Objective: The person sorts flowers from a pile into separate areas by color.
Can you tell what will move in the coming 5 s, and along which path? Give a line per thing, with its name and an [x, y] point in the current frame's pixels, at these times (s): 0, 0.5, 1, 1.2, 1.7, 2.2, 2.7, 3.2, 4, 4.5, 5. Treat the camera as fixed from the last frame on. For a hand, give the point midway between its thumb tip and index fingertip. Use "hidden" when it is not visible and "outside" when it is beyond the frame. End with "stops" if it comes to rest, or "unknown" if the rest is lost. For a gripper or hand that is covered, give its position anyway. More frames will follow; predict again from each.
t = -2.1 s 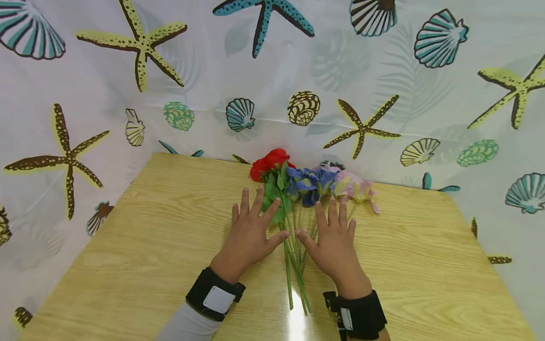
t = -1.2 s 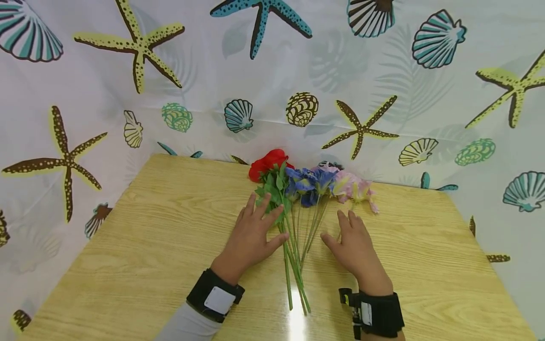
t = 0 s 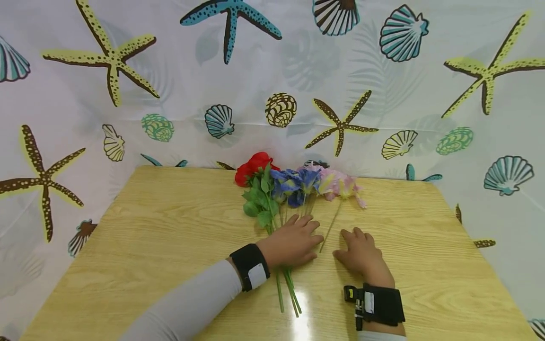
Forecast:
pile of artificial flowers: [286, 190] [286, 190] [286, 188] [285, 189] [283, 190] [260, 192] [219, 193] [174, 199] [138, 202] [144, 203] [144, 203]
blue artificial flower: [307, 182] [307, 182] [306, 181] [305, 180] [303, 184] [278, 185] [238, 185] [193, 187] [150, 191] [166, 191] [166, 191]
pink artificial flower: hidden hidden hidden hidden hidden hidden hidden hidden [160, 182] [175, 182] [175, 182]
blue artificial flower: [286, 182] [286, 182] [286, 181] [285, 181] [282, 182] [257, 184] [213, 186] [165, 193] [119, 199] [134, 198] [134, 198]
left hand: [319, 243] [323, 236] [328, 226] [329, 224] [326, 223] [306, 223] [269, 221] [232, 221] [195, 221] [200, 222] [176, 241]

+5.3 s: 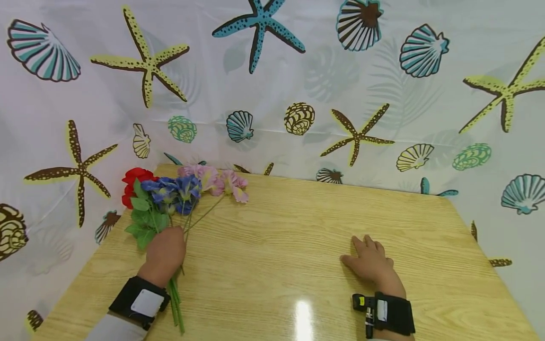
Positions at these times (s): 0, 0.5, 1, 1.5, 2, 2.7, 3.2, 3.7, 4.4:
blue artificial flower: [186, 189] [189, 180] [223, 164] [272, 172] [296, 177] [313, 187] [326, 187] [318, 189] [389, 202]
left hand: [187, 238] [191, 219] [232, 213] [275, 221] [289, 231] [298, 244] [296, 233] [279, 233] [254, 227]

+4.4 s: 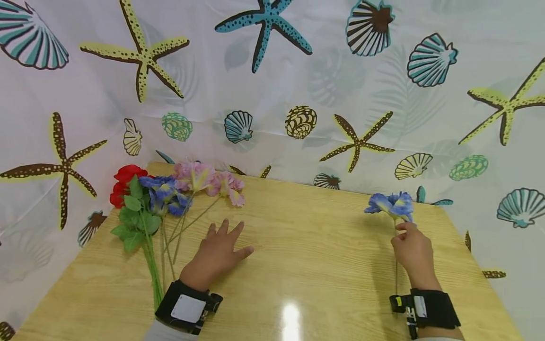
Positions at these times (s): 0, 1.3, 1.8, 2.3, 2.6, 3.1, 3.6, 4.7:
blue artificial flower: [393, 211] [430, 231] stops
pink artificial flower: [194, 178] [194, 178] [194, 178] [196, 178] [215, 178] [221, 168] [255, 168] [303, 190]
left hand: [250, 232] [182, 236] [181, 226] [184, 226] [187, 224] [208, 218] [244, 225] [288, 252]
right hand: [392, 230] [435, 248] [417, 230] [386, 222] [367, 221] [343, 220] [321, 214] [292, 219]

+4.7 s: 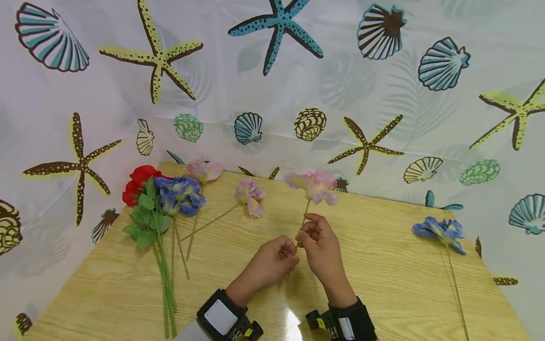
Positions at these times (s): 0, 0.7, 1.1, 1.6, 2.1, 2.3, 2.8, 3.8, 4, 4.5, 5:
pink artificial flower: [313, 191] [317, 190] [332, 192] [372, 205] [386, 222] stops
red artificial rose: hidden hidden hidden hidden hidden hidden [149, 194] [148, 195] [146, 194] [141, 188] [176, 167]
left hand: [297, 253] [300, 250] [288, 246] [268, 235] [251, 227] [249, 226] [216, 217] [163, 246] [161, 246] [155, 240] [189, 205]
right hand: [301, 221] [308, 220] [327, 221] [368, 233] [387, 247] [388, 248] [383, 237] [368, 232] [368, 231] [369, 231] [370, 224]

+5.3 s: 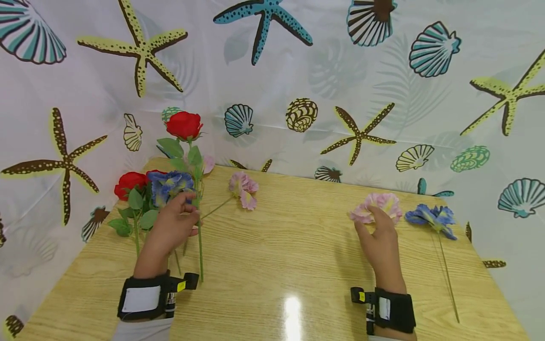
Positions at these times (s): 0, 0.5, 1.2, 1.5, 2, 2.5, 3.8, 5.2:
red artificial rose: [192, 163] [240, 170] [247, 168] [265, 168] [297, 179] [328, 196] [339, 205] [339, 205]
blue artificial flower: [171, 187] [171, 187] [171, 187] [171, 187] [171, 187] [171, 187] [175, 190] [257, 163]
left hand: [204, 201] [245, 208] [262, 207] [267, 207] [262, 211] [244, 209] [179, 223] [248, 208]
right hand: [357, 210] [295, 215] [264, 236] [269, 236] [301, 233] [335, 241] [347, 228] [342, 224]

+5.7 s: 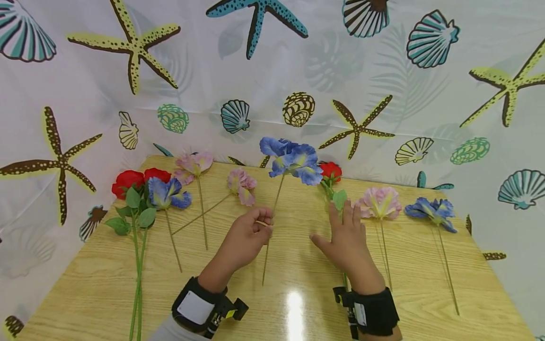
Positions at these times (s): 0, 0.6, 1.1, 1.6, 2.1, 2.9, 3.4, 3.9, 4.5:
blue artificial flower: [290, 168] [309, 179] [308, 183] [324, 182] [335, 180] [379, 172] [429, 188] [460, 213] [452, 222]
left hand: [274, 219] [289, 231] [291, 235] [297, 232] [292, 224] [262, 217] [235, 212] [203, 210] [214, 223]
right hand: [321, 216] [295, 217] [291, 218] [299, 213] [308, 209] [367, 200] [425, 217] [456, 243] [449, 247]

